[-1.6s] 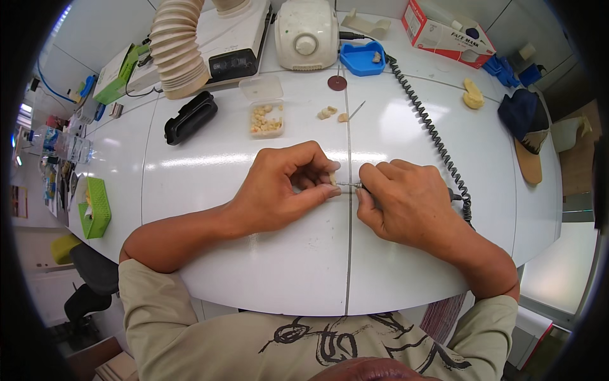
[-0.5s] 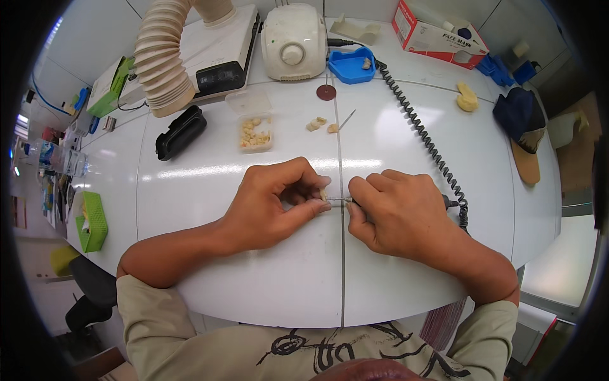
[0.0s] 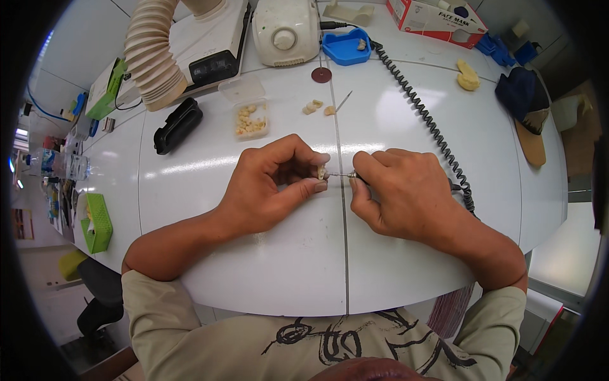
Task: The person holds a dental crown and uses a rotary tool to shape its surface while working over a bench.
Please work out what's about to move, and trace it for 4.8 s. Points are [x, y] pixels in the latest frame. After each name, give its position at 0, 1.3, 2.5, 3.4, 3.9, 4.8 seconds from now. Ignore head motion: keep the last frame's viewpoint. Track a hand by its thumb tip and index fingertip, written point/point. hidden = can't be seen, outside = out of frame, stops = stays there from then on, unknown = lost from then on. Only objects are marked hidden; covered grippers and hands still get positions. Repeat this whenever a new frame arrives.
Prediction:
small ivory dental crown: [322, 172] [323, 174] [330, 181] [332, 188] [334, 194] [332, 194]
corded rotary tool handpiece: [357, 175] hidden [361, 184] [362, 189] [360, 195] [363, 194]
left hand: [319, 187]/[319, 167] [317, 182]/[316, 174] [319, 199]/[305, 191] [318, 203]/[302, 194] [320, 209]/[305, 204] [319, 210]/[302, 204]

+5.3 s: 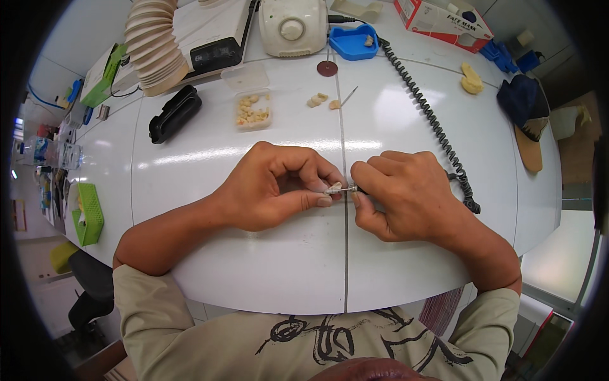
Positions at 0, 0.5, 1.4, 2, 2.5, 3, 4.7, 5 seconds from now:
small ivory dental crown: [334, 189] [327, 172] [330, 170] [328, 170] [330, 176] stops
corded rotary tool handpiece: [358, 190] [365, 175] [363, 167] [361, 174] stops
left hand: [318, 202]/[304, 196] [318, 186]/[302, 176] [319, 188]/[305, 184] [320, 184]/[326, 161] [325, 190]/[325, 169] [327, 190]/[320, 171] stops
right hand: [361, 196]/[373, 187] [368, 183]/[377, 175] [361, 179]/[376, 173] [361, 181]/[376, 177] stops

